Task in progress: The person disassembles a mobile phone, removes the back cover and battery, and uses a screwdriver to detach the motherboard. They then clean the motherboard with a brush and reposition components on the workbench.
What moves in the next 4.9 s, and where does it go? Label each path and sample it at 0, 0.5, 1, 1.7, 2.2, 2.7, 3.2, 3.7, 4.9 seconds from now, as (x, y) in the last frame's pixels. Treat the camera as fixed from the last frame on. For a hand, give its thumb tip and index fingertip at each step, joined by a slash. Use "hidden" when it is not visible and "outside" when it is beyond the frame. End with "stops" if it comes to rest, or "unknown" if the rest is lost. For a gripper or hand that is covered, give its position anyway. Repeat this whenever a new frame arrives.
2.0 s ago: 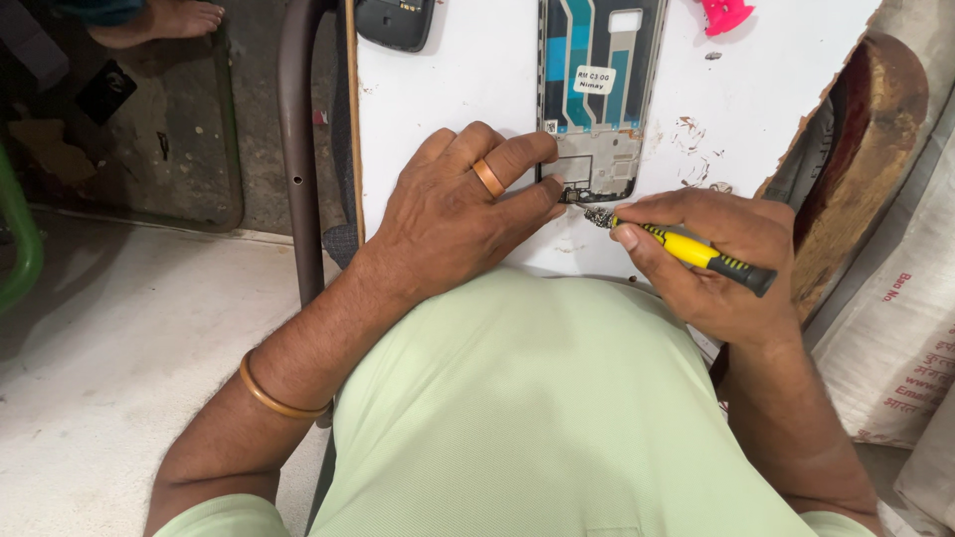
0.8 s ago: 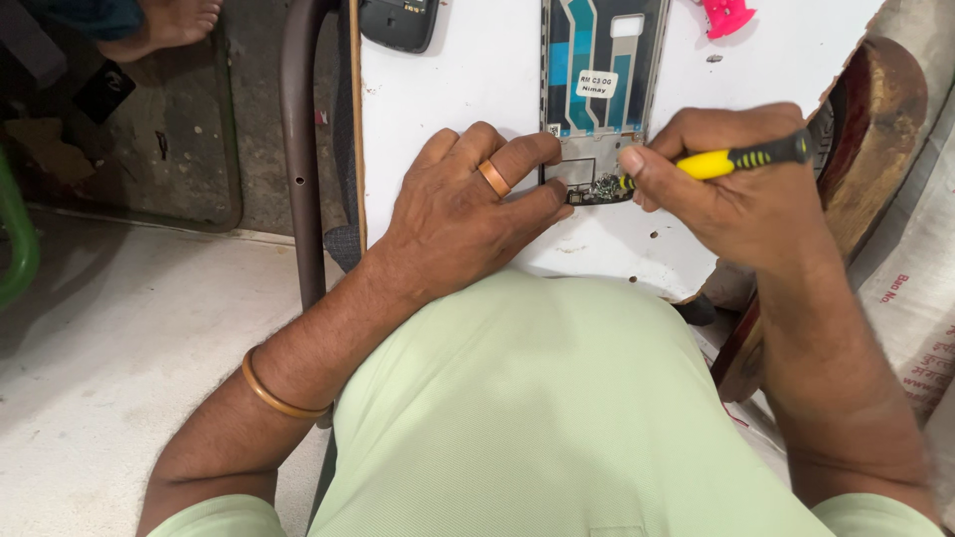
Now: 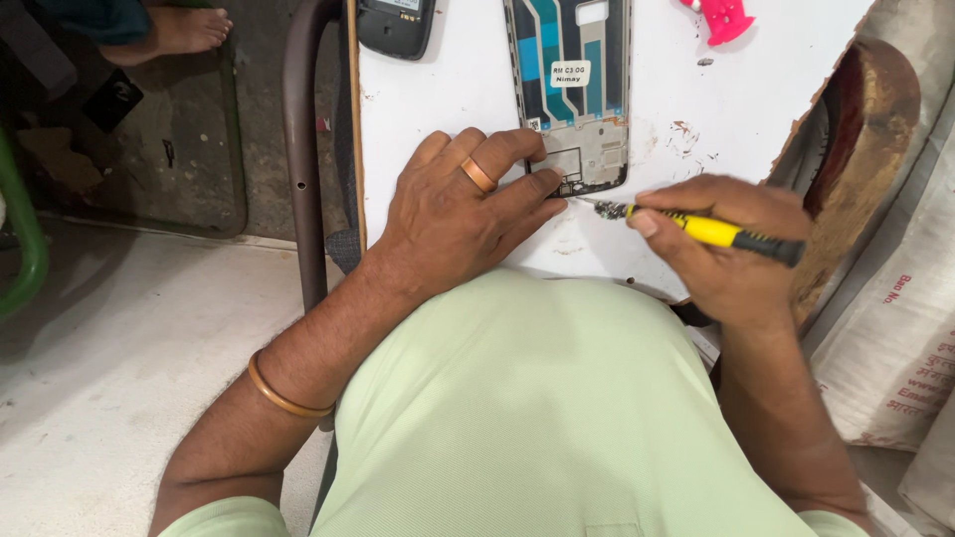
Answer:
phone display frame with teal strips: (570, 75) (570, 73) (569, 73) (569, 74) (570, 76) (549, 76) (554, 76) (609, 70) (591, 95)
yellow and black screwdriver: (701, 230) (687, 240) (688, 242) (686, 241) (676, 255) (644, 284) (661, 266) (683, 244) (663, 199)
left hand: (558, 213)/(552, 179) (561, 210)/(555, 181) (560, 211)/(553, 182) (561, 210)/(555, 181) (562, 212)/(555, 184) (559, 208)/(541, 192) (558, 210)/(552, 187) (552, 199)/(538, 175) (560, 226)/(531, 178)
right hand: (638, 212)/(651, 195) (626, 214)/(637, 200) (627, 216)/(637, 202) (623, 214)/(633, 203) (617, 227)/(629, 212) (591, 238)/(606, 236) (608, 229)/(625, 223) (628, 216)/(641, 205) (602, 186)/(608, 185)

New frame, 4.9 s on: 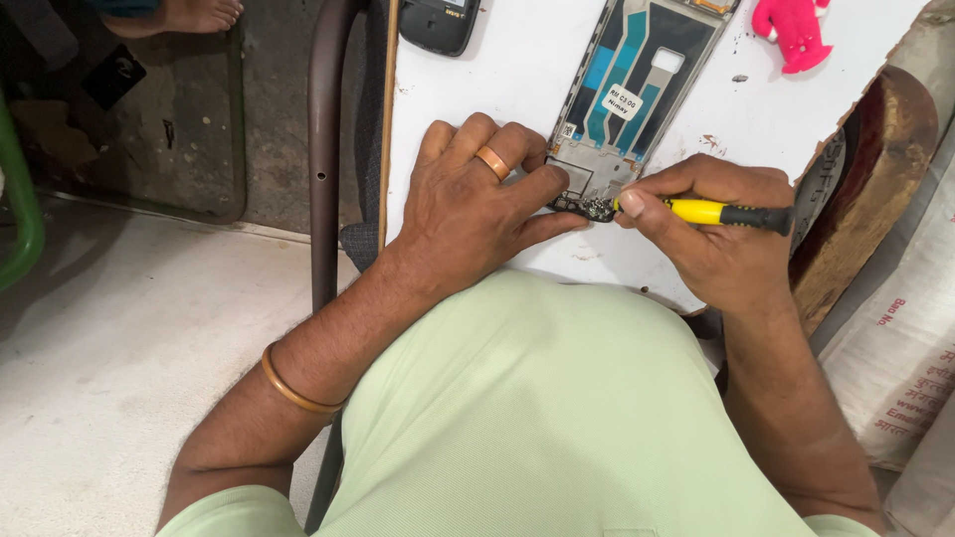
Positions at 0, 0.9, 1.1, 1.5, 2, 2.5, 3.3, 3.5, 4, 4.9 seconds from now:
phone display frame with teal strips: (625, 103) (626, 104) (623, 104) (612, 97) (625, 96) (617, 187) (542, 192) (534, 192) (546, 196) (548, 199)
yellow and black screwdriver: (691, 212) (691, 210) (690, 210) (682, 197) (716, 233) (685, 236) (706, 264) (691, 261) (688, 255) (705, 259)
left hand: (582, 233)/(557, 182) (583, 232)/(559, 187) (584, 233)/(560, 186) (578, 231)/(562, 183) (565, 229)/(553, 194) (564, 133)/(654, 128) (546, 194)/(557, 103) (539, 184)/(557, 96) (548, 190)/(572, 100) (555, 196)/(573, 108)
right hand: (629, 195)/(634, 194) (629, 188)/(637, 191) (630, 186)/(636, 195) (623, 180)/(630, 198) (670, 203)/(685, 181) (674, 197)/(670, 185) (668, 233)/(691, 204) (658, 223)/(673, 198) (654, 213)/(664, 199) (668, 217)/(671, 204)

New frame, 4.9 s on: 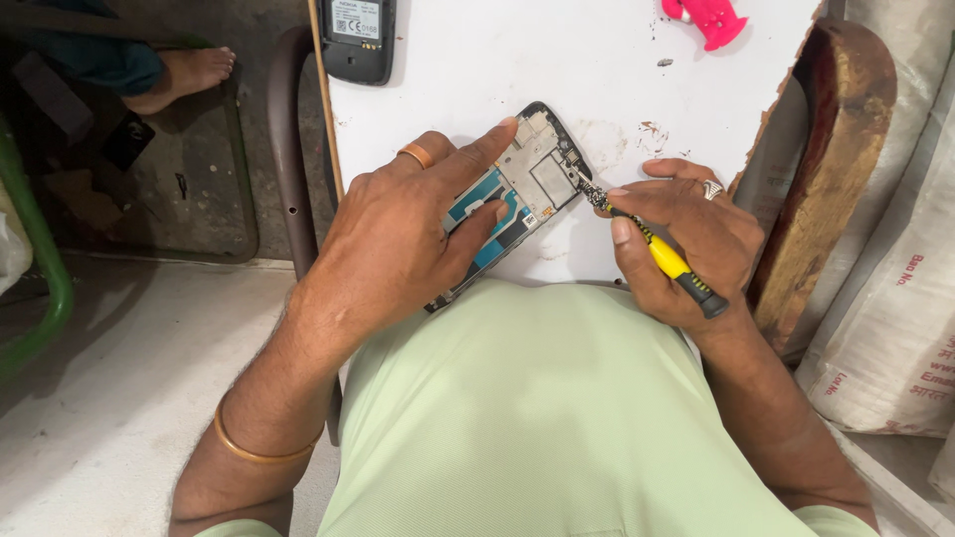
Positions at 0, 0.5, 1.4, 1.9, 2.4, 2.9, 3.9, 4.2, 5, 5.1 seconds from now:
phone display frame with teal strips: (494, 212) (494, 211) (494, 214) (473, 230) (461, 221) (459, 208) (456, 192) (443, 196) stops
yellow and black screwdriver: (661, 252) (628, 264) (625, 261) (682, 275) (692, 270) (831, 221) (594, 200) stops
left hand: (500, 208)/(504, 120) (504, 208)/(509, 121) (497, 215)/(506, 134) (482, 229)/(501, 144) (474, 227)/(495, 153) (475, 217)/(480, 149) (470, 209)/(471, 144) (476, 208)/(474, 150) (437, 192)/(414, 149) (430, 191)/(407, 149)
right hand: (620, 214)/(620, 201) (598, 219)/(597, 209) (615, 196)/(619, 187) (647, 227)/(656, 216) (664, 228)/(676, 214) (828, 203)/(810, 197) (665, 190)/(625, 164) (744, 182)/(754, 135) (618, 225)/(600, 174) (634, 240)/(621, 189)

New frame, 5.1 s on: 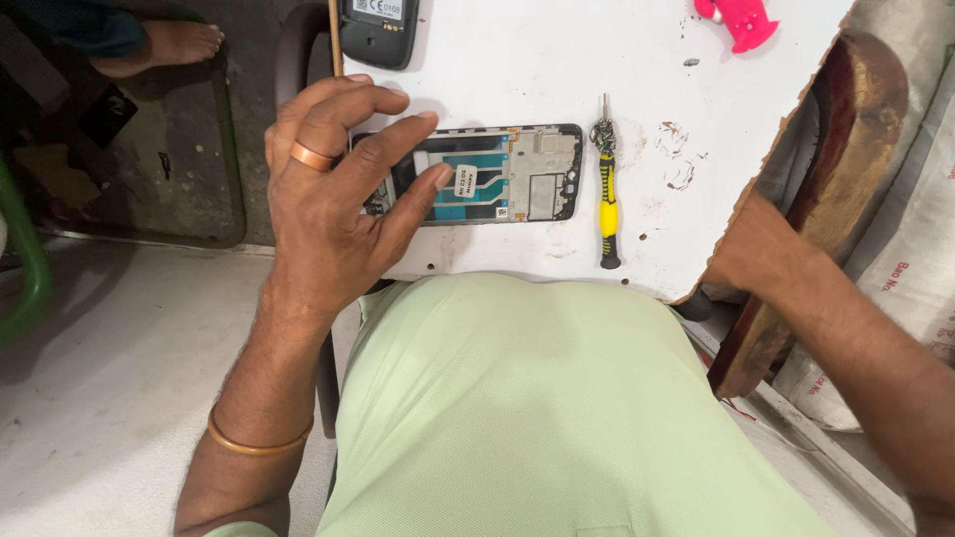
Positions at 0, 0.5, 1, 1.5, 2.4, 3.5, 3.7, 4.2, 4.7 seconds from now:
phone display frame with teal strips: (466, 179) (464, 179) (460, 182) (459, 177) (490, 166) (497, 199) (509, 204) (547, 39) (556, 90)
left hand: (450, 172)/(431, 128) (480, 227)/(456, 157) (498, 244)/(478, 159) (502, 235)/(468, 149) (541, 226)/(496, 137) (513, 235)/(522, 149) (519, 222)/(575, 187) (546, 175)/(556, 135) (543, 202)/(539, 195)
right hand: (641, 230)/(629, 180) (632, 263)/(637, 191) (669, 158)/(672, 93) (679, 184)/(674, 131) (602, 183)/(646, 133) (587, 184)/(591, 163) (591, 218)/(623, 139) (626, 177)/(676, 74) (606, 196)/(652, 105)

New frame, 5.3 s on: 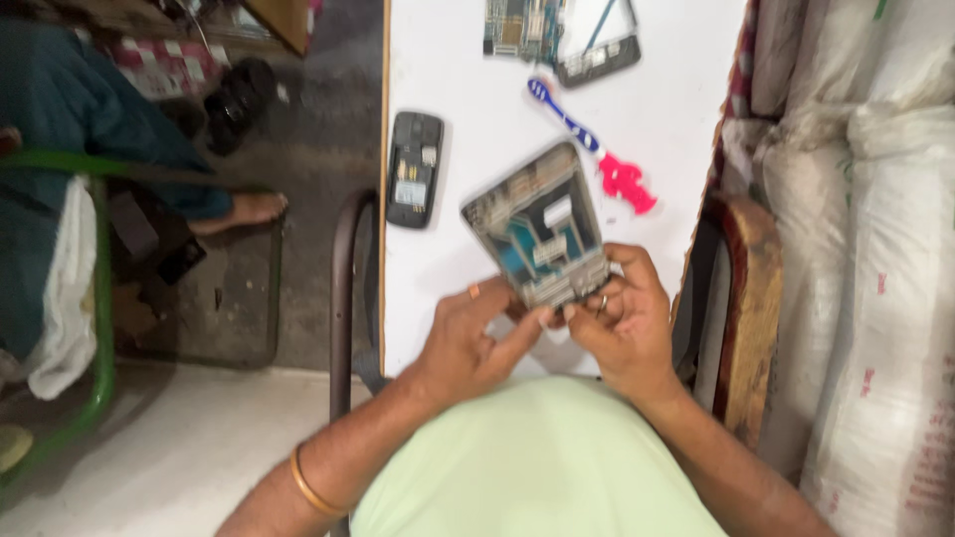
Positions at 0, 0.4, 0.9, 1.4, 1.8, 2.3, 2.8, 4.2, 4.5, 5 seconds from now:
phone display frame with teal strips: (543, 239) (576, 202) (545, 218) (521, 275) (464, 267) (355, 254) (352, 247) outside outside outside
yellow and black screwdriver: (578, 281) (578, 281) (578, 281) (578, 281) (557, 383) (432, 404) (360, 409) (312, 67) (388, 3) outside
white work board: (560, 127) (560, 127) (560, 127) (555, 159) (553, 138) (466, 176) (481, 209) (543, 214) (573, 220) (611, 230)
teal phone motherboard: (522, 24) (522, 24) (522, 24) (522, 24) outside outside (586, 25) (690, 222) (691, 236) (687, 255)
black plastic phone midframe: (594, 33) (594, 33) (594, 33) (594, 33) outside (578, 11) (640, 75) (656, 280) (647, 280) (639, 283)
left hand: (546, 313)/(548, 299) (541, 311)/(541, 263) (376, 320)/(346, 273) (378, 318)/(400, 305) (304, 299)/(326, 295) (157, 231)/(170, 222) outside (256, 95)/(340, 51) (290, 23)/outside outside
right hand: (568, 304)/(586, 250) (615, 282)/(612, 255) (574, 312)/(599, 261) (730, 91)/(689, 85) (689, 110)/(661, 100) (619, 154)/(588, 115) (627, 241)/(622, 189) (909, 326)/(853, 259) (814, 365)/(813, 306) (769, 429)/(764, 365)

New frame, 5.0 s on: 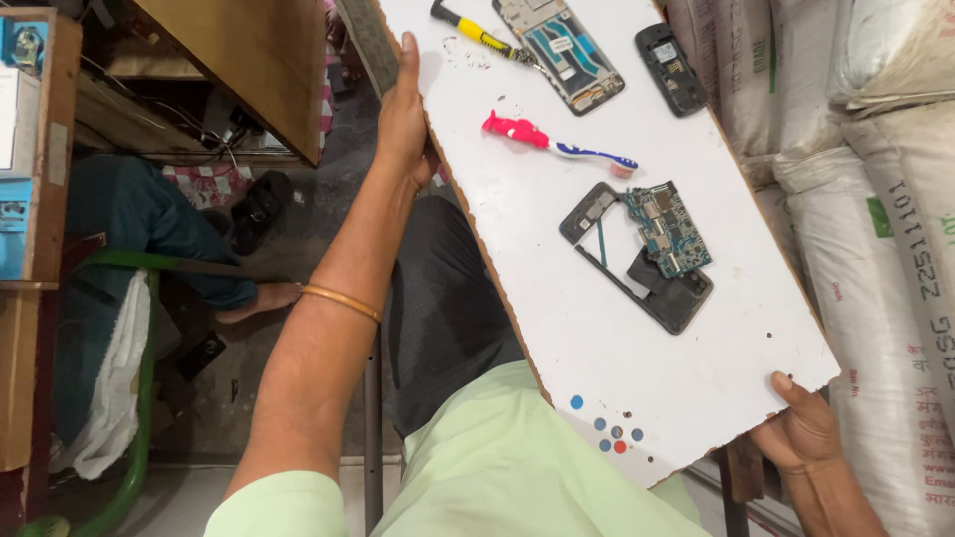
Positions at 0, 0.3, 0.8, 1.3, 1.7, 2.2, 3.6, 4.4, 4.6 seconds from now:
phone display frame with teal strips: (558, 45) (555, 46) (584, 33) (592, 55) (573, 70) (573, 70) hidden hidden hidden
yellow and black screwdriver: (483, 37) (474, 32) (521, 17) hidden hidden hidden hidden (673, 254) (599, 303)
white work board: (604, 224) (598, 218) (595, 200) (567, 175) (546, 184) (543, 189) (562, 183) stops
teal phone motherboard: (666, 230) (653, 226) (653, 212) (603, 205) (589, 212) (589, 212) (589, 212) (573, 268) (568, 286)
black plastic phone midframe: (634, 260) (621, 255) (618, 237) (564, 220) (548, 231) (548, 231) (546, 234) (526, 224) (532, 225)
left hand: (405, 42)/(444, 59) (404, 36)/(443, 49) (441, 107)/(464, 103) (448, 180)/(472, 179) (429, 205)/(455, 199) (386, 234)/(433, 236) (579, 261)/(555, 205) (541, 287)/(547, 245) (518, 265)/(541, 242)
right hand: (773, 377)/(758, 332) (932, 357)/(787, 325) (754, 276)/(729, 266) (673, 274)/(656, 261) (658, 277)/(658, 253) (661, 206)/(696, 160) unknown

